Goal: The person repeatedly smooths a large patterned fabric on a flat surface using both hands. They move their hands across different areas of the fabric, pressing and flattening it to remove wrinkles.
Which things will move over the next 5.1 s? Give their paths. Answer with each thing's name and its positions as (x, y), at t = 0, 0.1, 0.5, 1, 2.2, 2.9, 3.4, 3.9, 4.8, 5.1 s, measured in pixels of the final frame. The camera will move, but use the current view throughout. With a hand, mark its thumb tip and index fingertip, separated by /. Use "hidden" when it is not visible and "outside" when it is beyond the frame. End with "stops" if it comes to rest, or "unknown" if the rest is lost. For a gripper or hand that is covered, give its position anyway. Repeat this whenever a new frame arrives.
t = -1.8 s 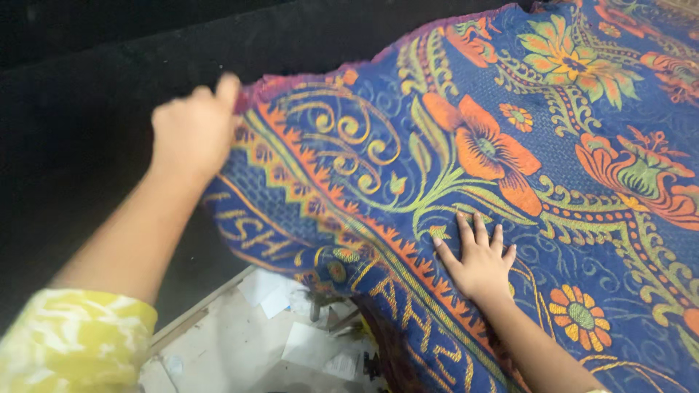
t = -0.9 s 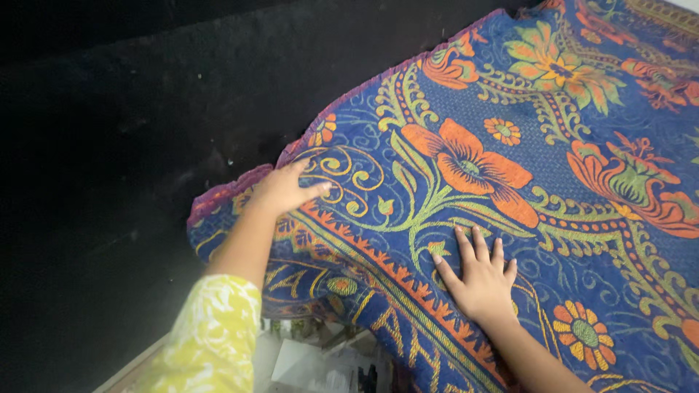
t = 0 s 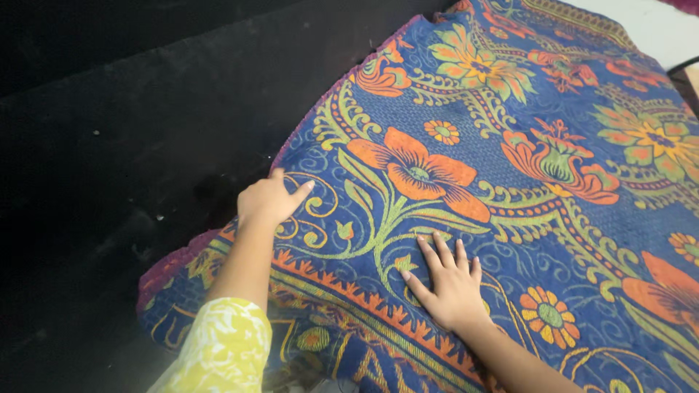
blue floral patterned blanket: (513, 164) (512, 167) (560, 190) (592, 221) (631, 240) (610, 229) (604, 220) (595, 195) (557, 135) (553, 136)
left hand: (309, 187)/(276, 173) (314, 186)/(287, 161) (386, 323)/(375, 261) outside/(471, 350) outside/(562, 350) outside/(563, 346) outside/(562, 345) (552, 374)/(577, 323) (407, 159)/(390, 134) (407, 158)/(387, 132)
right hand: (405, 277)/(422, 238) (404, 275)/(423, 236) (423, 328)/(417, 271) (649, 378)/(680, 342) outside (651, 335)/(662, 303) (625, 324)/(645, 302) (587, 344)/(602, 301) (521, 242)/(544, 226) (521, 250)/(544, 234)

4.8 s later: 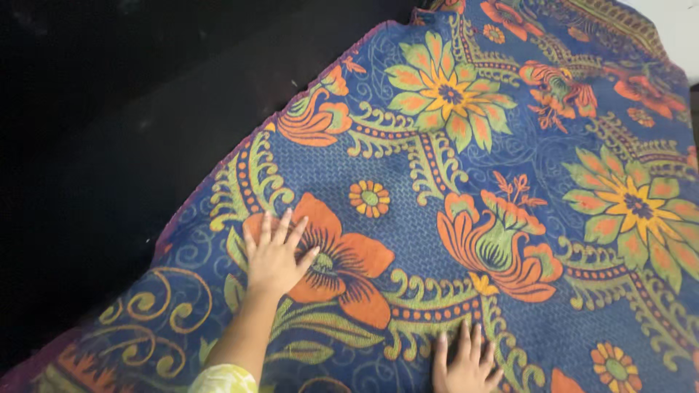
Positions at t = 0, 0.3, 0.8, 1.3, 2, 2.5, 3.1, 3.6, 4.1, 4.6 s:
blue floral patterned blanket: (491, 235) (490, 231) (487, 230) (477, 210) (469, 198) (460, 202) (468, 202) (478, 203) (480, 189) (476, 196)
left hand: (315, 250)/(302, 216) (316, 248)/(299, 212) (315, 249)/(297, 213) (315, 246)/(298, 210) (292, 186)/(270, 152) (290, 169)/(272, 142) (326, 148)/(298, 137) (360, 130)/(339, 93) (310, 173)/(295, 141) (308, 180)/(292, 149)
right hand: (439, 335)/(468, 319) (440, 340)/(469, 324) (417, 255)/(432, 247) (356, 202)/(383, 187) (355, 209)/(378, 190) (355, 205)/(379, 189) (352, 205)/(377, 187) (351, 208)/(377, 187) (352, 212)/(380, 192) (414, 142)/(450, 146)

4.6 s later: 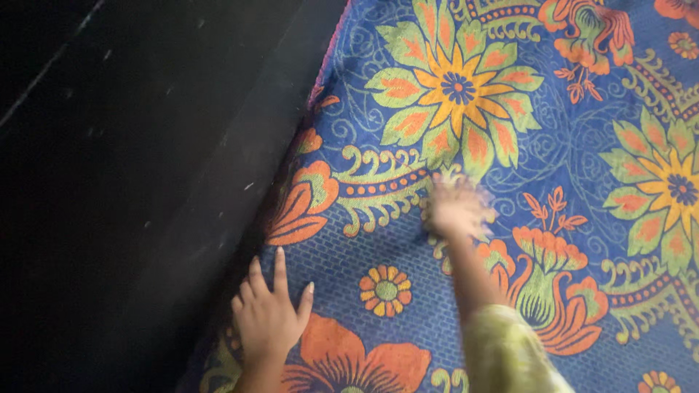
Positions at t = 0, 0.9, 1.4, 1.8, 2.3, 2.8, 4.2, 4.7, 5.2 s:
blue floral patterned blanket: (530, 284) (539, 290) (542, 298) (543, 297) (558, 309) (561, 318) (539, 303) (541, 300) (553, 300)
left hand: (310, 288)/(276, 252) (300, 289)/(276, 252) (308, 284)/(277, 249) outside/(422, 358) outside/(301, 392) outside outside outside outside
right hand: (425, 179)/(469, 171) (283, 308)/(281, 251) (507, 356)/(549, 331) outside/(540, 370) outside/(538, 383) outside outside outside (610, 343)/(606, 305)

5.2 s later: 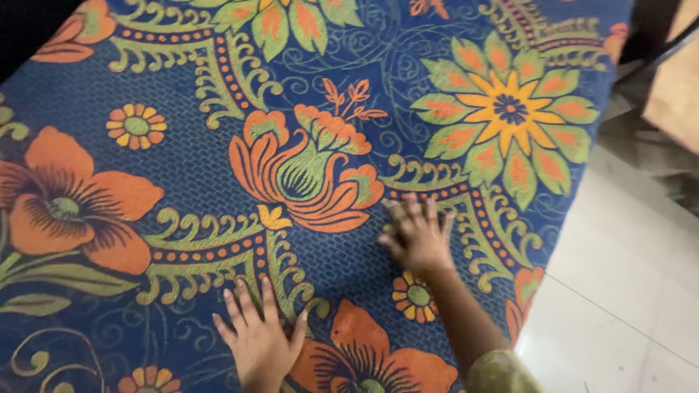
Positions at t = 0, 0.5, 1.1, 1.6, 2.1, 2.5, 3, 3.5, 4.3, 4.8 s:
blue floral patterned blanket: (308, 171) (304, 172) (307, 174) (312, 148) (351, 101) (352, 83) (357, 83) (365, 74) (356, 7) outside
left hand: (303, 314)/(260, 281) (304, 313)/(261, 280) (232, 316)/(177, 319) (348, 182)/(300, 174) (359, 177)/(313, 168) (358, 177)/(313, 167) (355, 175)/(312, 167) (357, 172)/(313, 163) (302, 51)/(260, 71) outside
right hand: (380, 240)/(389, 204) (393, 232)/(407, 196) (394, 231)/(407, 194) (393, 236)/(408, 198) (400, 143)/(392, 115) (419, 96)/(420, 62) (419, 94)/(419, 60) (419, 93)/(420, 59) (411, 15)/outside (411, 15)/outside

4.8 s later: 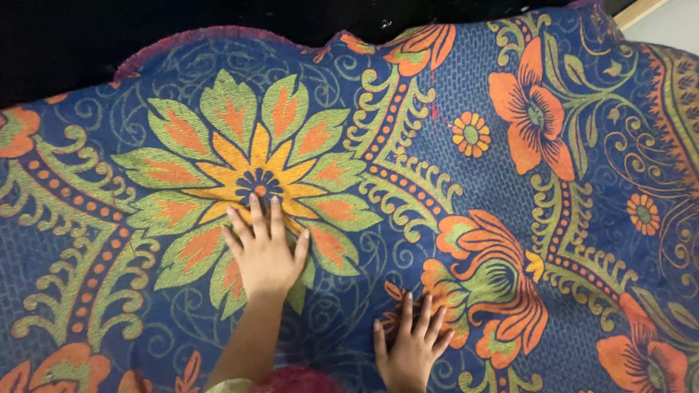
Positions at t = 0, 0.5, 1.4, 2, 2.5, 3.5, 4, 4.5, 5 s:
blue floral patterned blanket: (344, 251) (356, 237) (359, 202) (366, 177) (365, 165) (369, 174) (368, 188) (358, 182) (359, 184)
left hand: (306, 230)/(268, 197) (305, 230)/(272, 200) (294, 118)/(279, 122) (287, 81)/(281, 70) (334, 98)/(306, 65) (212, 96)/(158, 72) (183, 74)/(145, 76) (104, 93)/(66, 98) (78, 93)/(57, 104)
right hand: (376, 322)/(410, 295) (402, 170)/(428, 151) (392, 176)/(425, 155) (395, 177)/(426, 155) (396, 176)/(427, 152) (395, 178)/(427, 155) (397, 176)/(429, 153) (401, 177)/(431, 154) (404, 178)/(430, 155)

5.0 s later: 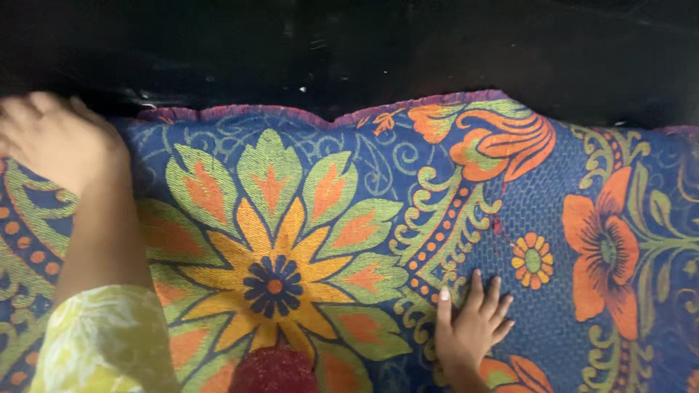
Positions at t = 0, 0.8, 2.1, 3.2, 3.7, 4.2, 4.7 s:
blue floral patterned blanket: (382, 273) (389, 284) (501, 303) (522, 262) (510, 263) (501, 264) (526, 266)
left hand: (82, 109)/(54, 113) (409, 167)/(373, 130) (461, 343)/(436, 302) (548, 147)/(496, 123) (470, 161)/(436, 124) (468, 120)/(418, 123) (644, 260)/(632, 217)
right hand: (441, 292)/(477, 272) (436, 293)/(475, 272) (621, 291)/(652, 287) (608, 292)/(648, 287) (609, 294)/(649, 288) (610, 293)/(650, 288) (616, 296)/(645, 287)

